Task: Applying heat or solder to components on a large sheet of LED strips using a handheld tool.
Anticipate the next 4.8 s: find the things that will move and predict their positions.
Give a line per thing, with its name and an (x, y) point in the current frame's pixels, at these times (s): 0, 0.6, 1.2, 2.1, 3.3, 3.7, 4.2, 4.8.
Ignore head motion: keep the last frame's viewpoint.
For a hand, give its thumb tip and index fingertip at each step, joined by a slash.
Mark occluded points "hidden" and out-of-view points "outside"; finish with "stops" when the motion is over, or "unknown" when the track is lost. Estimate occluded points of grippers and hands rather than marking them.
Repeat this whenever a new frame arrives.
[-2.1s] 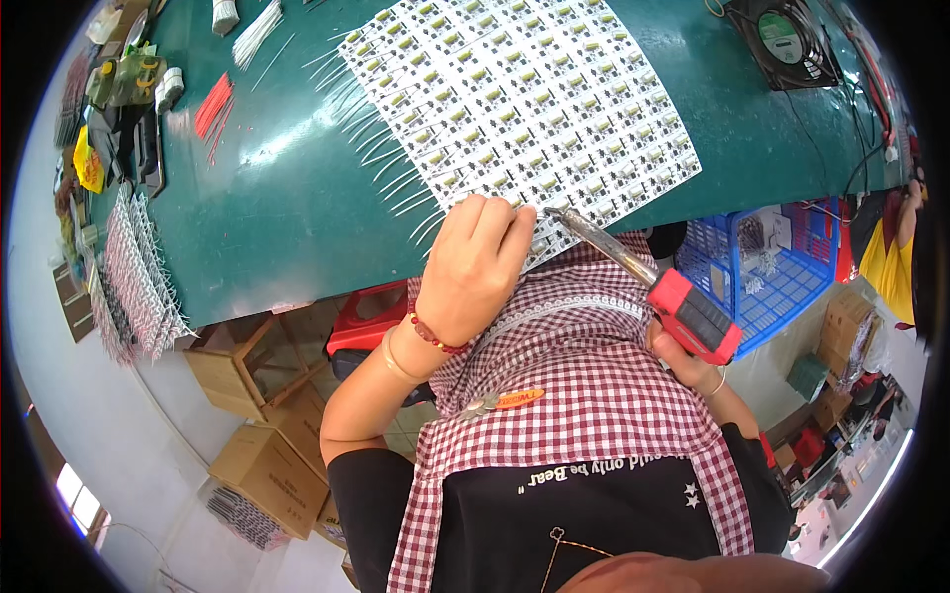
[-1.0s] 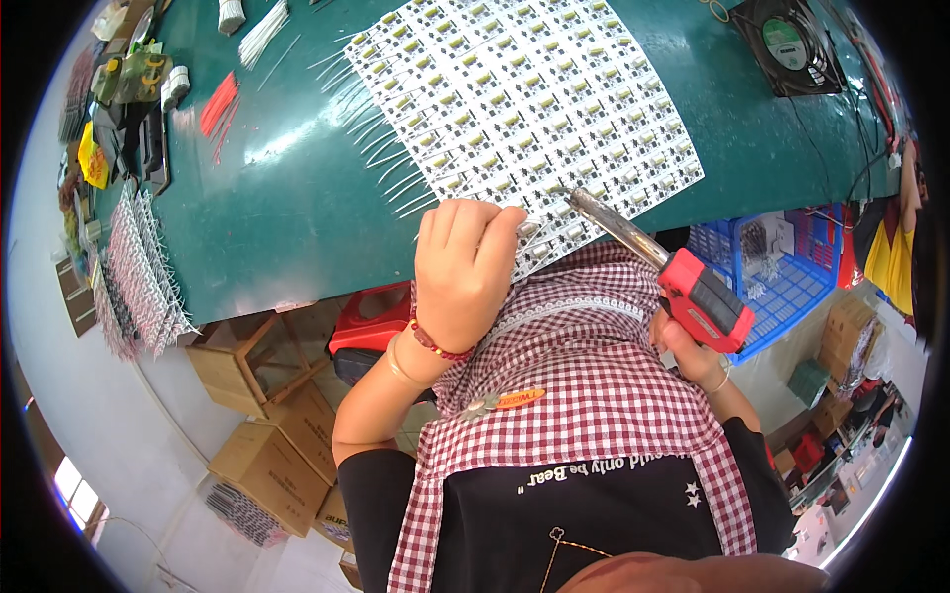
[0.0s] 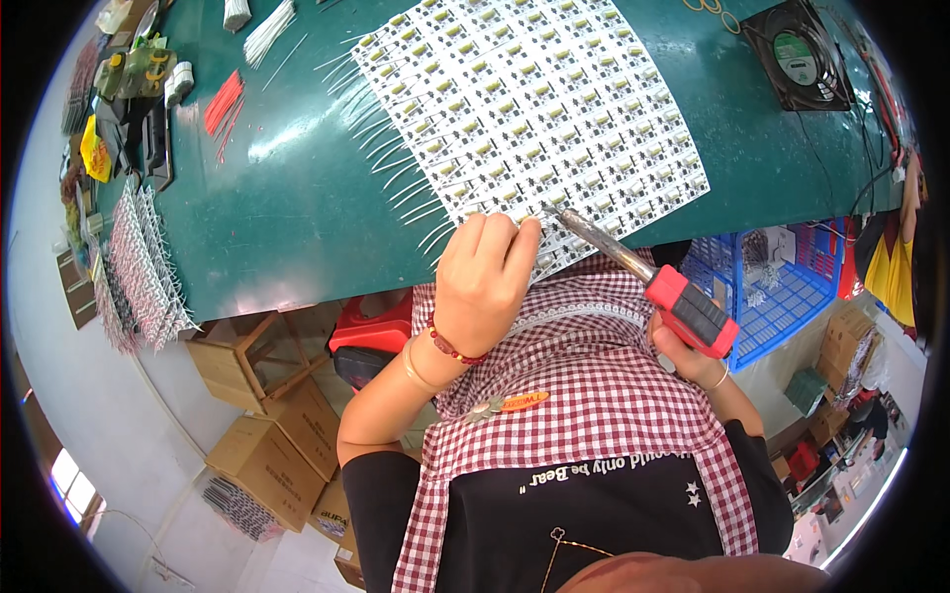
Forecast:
red soldering gun: (668, 289) (667, 290) (682, 284) (667, 287) (672, 292) (685, 282) (675, 270) (675, 275)
left hand: (512, 245)/(530, 223) (515, 245)/(534, 222) (515, 237)/(529, 226) (497, 225)/(525, 203) (504, 224)/(525, 206) (510, 222)/(528, 207) (495, 223)/(518, 204) (502, 219)/(513, 206)

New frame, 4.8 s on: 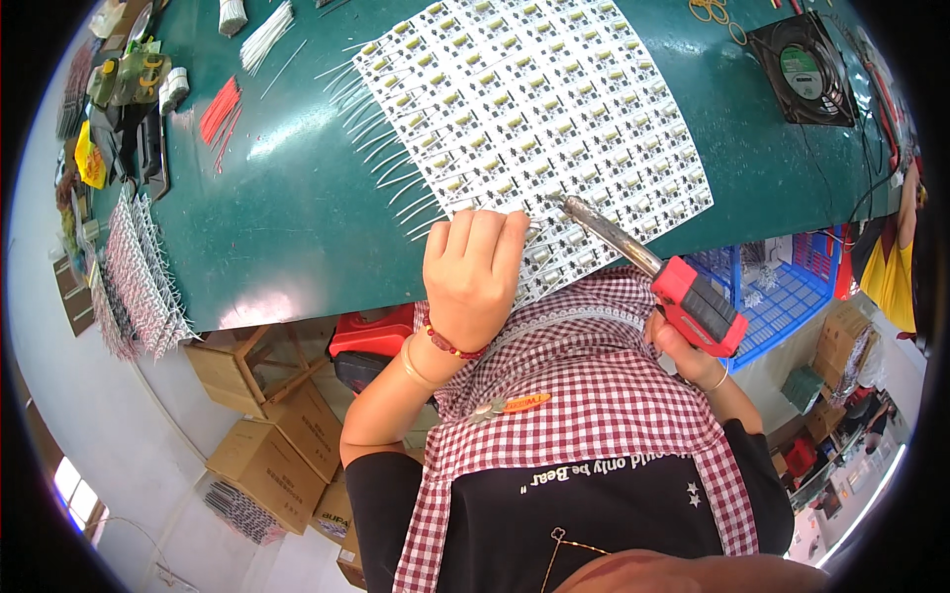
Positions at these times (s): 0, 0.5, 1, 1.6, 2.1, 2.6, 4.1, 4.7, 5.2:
red soldering gun: (675, 282) (674, 282) (671, 283) (668, 283) (683, 276) (679, 273) (678, 274) (661, 263) (670, 267)
left hand: (506, 231)/(517, 218) (497, 242)/(516, 217) (506, 239)/(527, 215) (507, 234)/(527, 212) (508, 236)/(526, 212) (483, 239)/(497, 217) (495, 217)/(521, 201) (493, 219)/(515, 194) (505, 220)/(513, 193)
right hand: (650, 335)/(650, 324) (650, 336)/(650, 323) (645, 337)/(649, 325) (646, 335)/(650, 322) (657, 331)/(649, 317) (658, 326)/(651, 318) (653, 328)/(653, 323) (642, 321)/(645, 304) (649, 321)/(650, 304)

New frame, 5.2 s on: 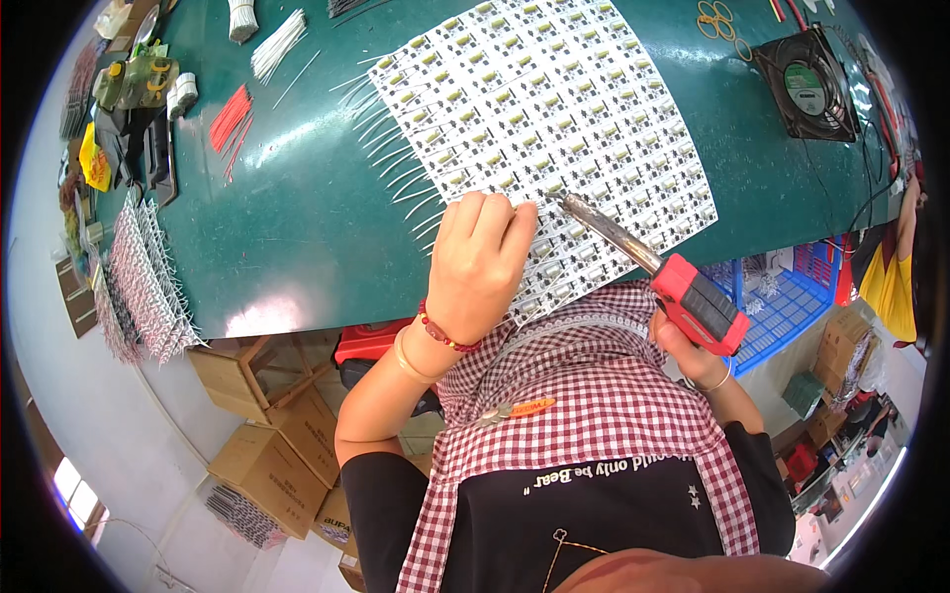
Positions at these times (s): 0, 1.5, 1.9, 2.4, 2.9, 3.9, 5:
red soldering gun: (674, 279) (674, 268) (665, 249) (656, 256) (661, 256) (668, 260) (661, 246)
left hand: (517, 234)/(525, 208) (496, 210)/(520, 196) (494, 203)/(514, 186) (496, 206)/(517, 188) (501, 210)/(520, 188) (501, 216)/(525, 190) (492, 188)/(510, 174)
right hand: (653, 331)/(654, 315) (653, 324)/(647, 292) (647, 317)/(642, 296) (638, 321)/(640, 295) (642, 319)/(644, 300) stops

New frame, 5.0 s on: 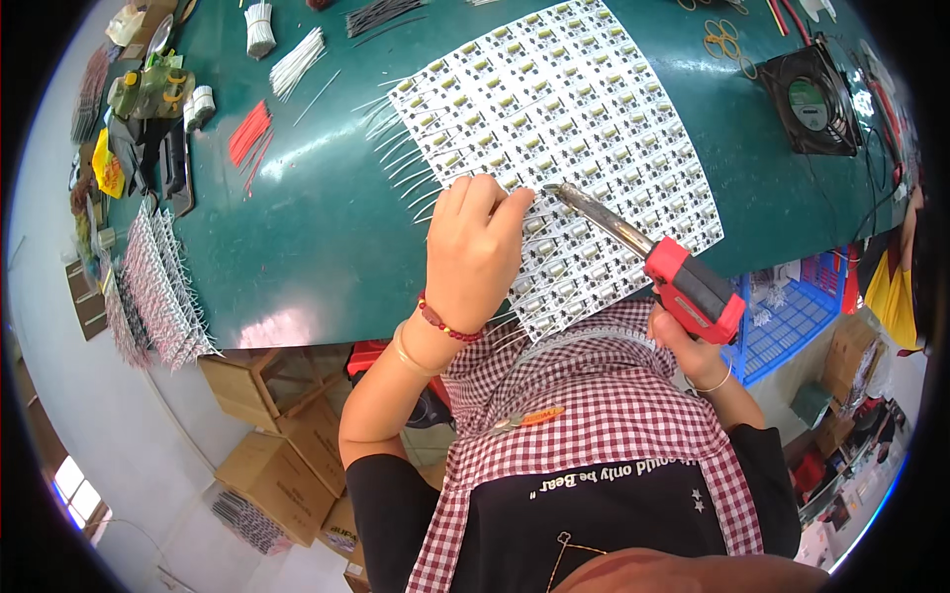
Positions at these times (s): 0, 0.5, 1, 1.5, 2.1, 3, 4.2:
left hand: (507, 208)/(525, 196) (510, 208)/(526, 193) (509, 208)/(527, 194) (514, 209)/(524, 199) (517, 214)/(507, 217) (513, 207)/(506, 213) (504, 202)/(497, 208)
right hand: (651, 326)/(651, 308) (642, 328)/(644, 305) (642, 329)/(645, 306) (653, 324)/(655, 288) (644, 327)/(646, 308) (639, 324)/(642, 302) (644, 322)/(645, 299)

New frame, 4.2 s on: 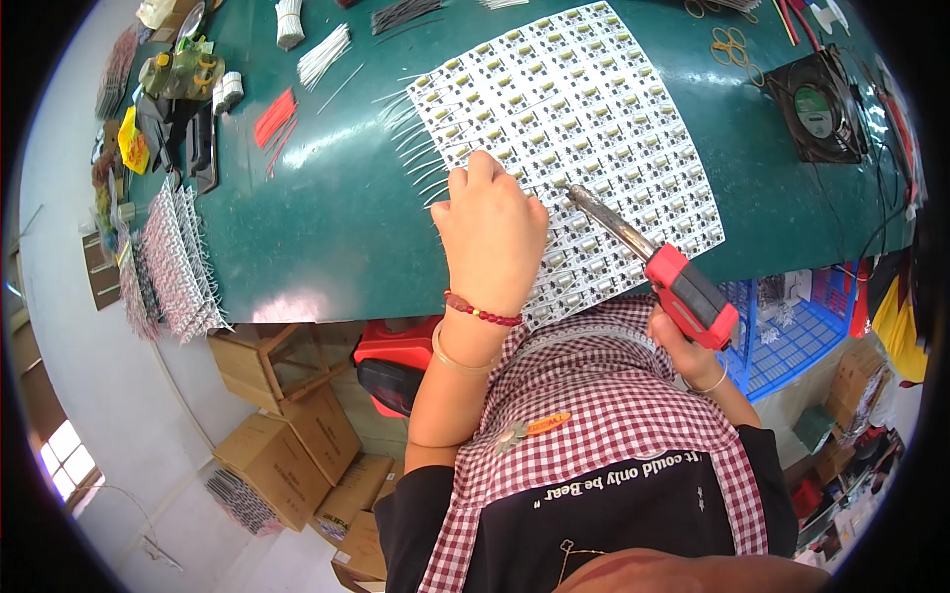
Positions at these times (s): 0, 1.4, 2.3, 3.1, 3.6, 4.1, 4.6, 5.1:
red soldering gun: (668, 268) (767, 220) (808, 227) (679, 257) (656, 256) (637, 249) (683, 218) (669, 267)
white LED circuit board sheet: (564, 154) (564, 167) (567, 179) stops
small bunch of short white wires: hidden hidden outside (626, 311) (614, 313) (611, 306) (545, 240) (545, 216)
left hand: (515, 199)/(508, 205) (512, 100)/(506, 84) outside (610, 316)/(613, 305) (606, 323)/(601, 316) (595, 318)/(595, 311) (533, 243)/(530, 233) (517, 240)/(537, 216)
right hand: (646, 326)/(649, 304) (750, 255)/(728, 228) (791, 264)/(767, 229) (629, 326)/(641, 290) (620, 322)/(632, 297) (611, 316)/(623, 293) (648, 293)/(650, 251) (656, 329)/(663, 305)

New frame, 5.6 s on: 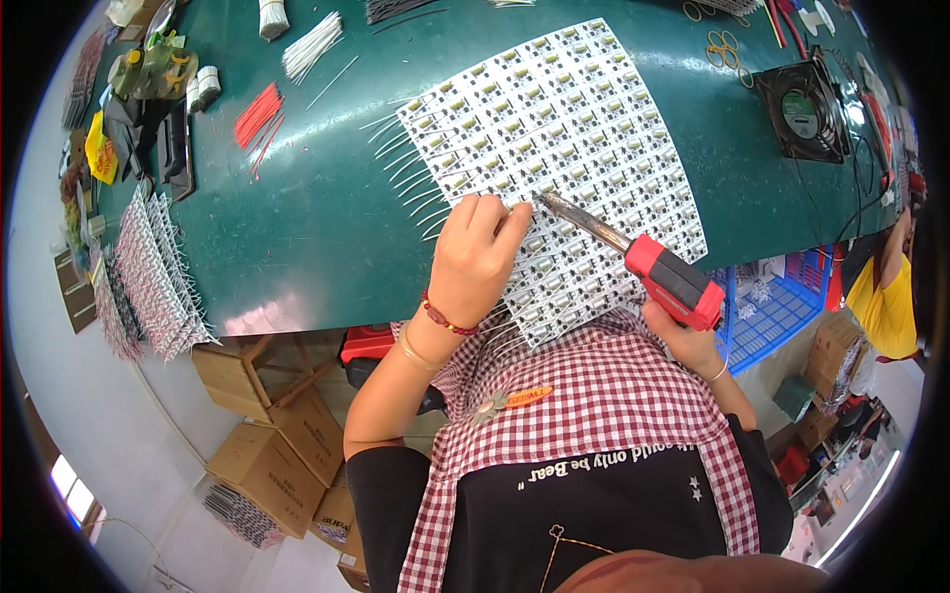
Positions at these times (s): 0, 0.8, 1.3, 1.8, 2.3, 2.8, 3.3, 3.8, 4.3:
red soldering gun: (647, 258) (667, 252) (653, 254) (648, 257) (662, 253) (651, 236) (649, 241) (659, 238) (650, 244)
small bunch of short white wires: (533, 206) (509, 212) (534, 195) stops
left hand: (503, 228)/(524, 206) (481, 229)/(498, 215) (500, 213)/(525, 199) (502, 213)/(524, 197) (505, 206)/(527, 196) (507, 212)/(523, 194) stops

